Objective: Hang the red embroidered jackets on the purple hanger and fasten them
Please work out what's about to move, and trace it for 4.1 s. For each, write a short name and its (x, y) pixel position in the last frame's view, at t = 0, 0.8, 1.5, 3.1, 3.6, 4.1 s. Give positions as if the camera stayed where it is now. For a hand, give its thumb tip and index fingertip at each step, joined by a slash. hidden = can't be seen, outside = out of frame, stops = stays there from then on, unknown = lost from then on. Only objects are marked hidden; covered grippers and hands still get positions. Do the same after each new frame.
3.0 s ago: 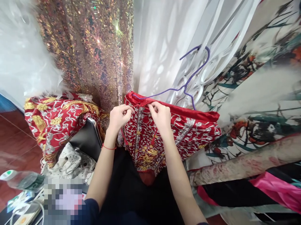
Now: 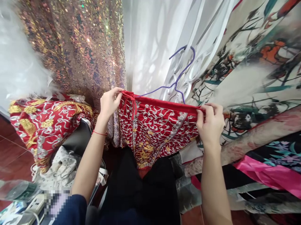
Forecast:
red jacket with gold embroidery: (46, 125) (46, 125) (51, 121) (116, 148) (119, 150) (108, 108)
left hand: (121, 94)/(125, 92) (88, 128)/(70, 113) (31, 154)/(9, 152) (99, 156)/(97, 165) (98, 141)/(102, 149) (110, 128)/(110, 135)
right hand: (198, 111)/(197, 109) (143, 117)/(142, 112) (41, 143)/(32, 136) (105, 136)/(106, 132) (122, 128)/(123, 128) unknown

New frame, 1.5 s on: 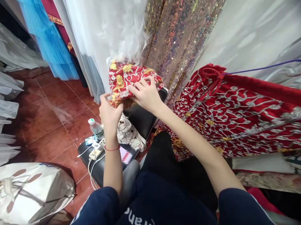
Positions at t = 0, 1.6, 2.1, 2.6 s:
red jacket with gold embroidery: (129, 81) (177, 121) (176, 124) (178, 79)
left hand: (122, 102)/(111, 96) (184, 118)/(178, 126) (190, 104)/(184, 114) (185, 98)/(182, 106)
right hand: (131, 95)/(126, 88) (173, 106)/(171, 103) (180, 104)/(182, 105) unknown

